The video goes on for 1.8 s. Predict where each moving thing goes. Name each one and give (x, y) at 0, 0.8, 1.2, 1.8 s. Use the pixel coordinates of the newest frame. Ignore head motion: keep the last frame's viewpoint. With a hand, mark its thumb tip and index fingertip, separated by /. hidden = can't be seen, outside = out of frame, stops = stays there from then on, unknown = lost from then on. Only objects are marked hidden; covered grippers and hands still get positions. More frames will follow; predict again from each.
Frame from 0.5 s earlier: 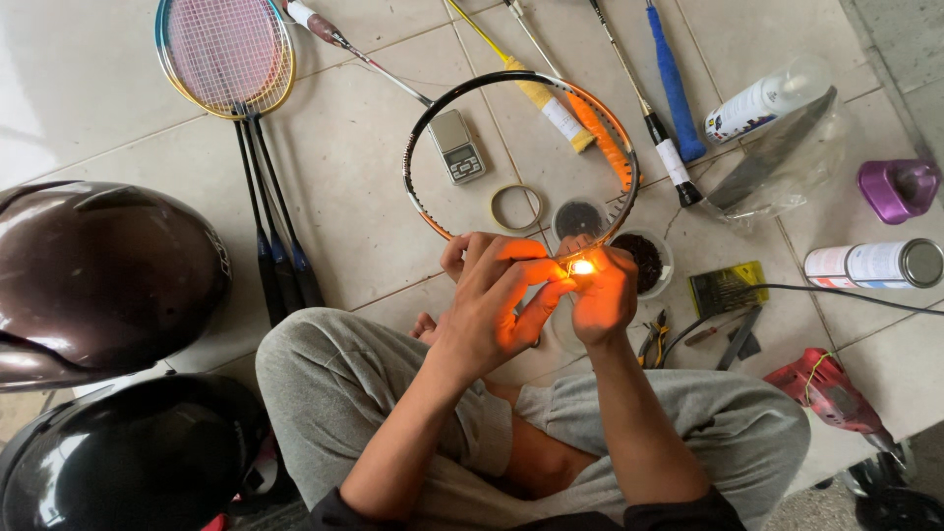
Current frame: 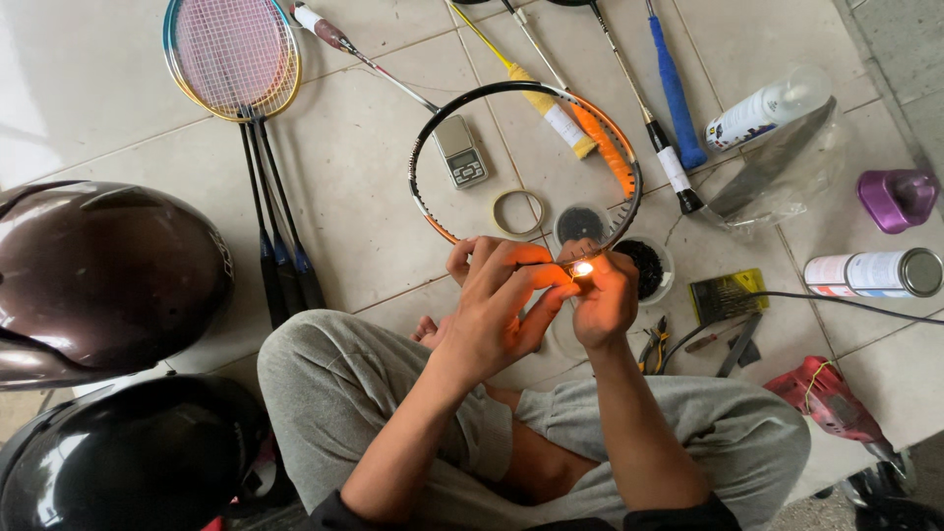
right hand: (604, 268)/(580, 274) (632, 262)/(577, 282) (605, 275)/(584, 288) (616, 286)/(605, 278)

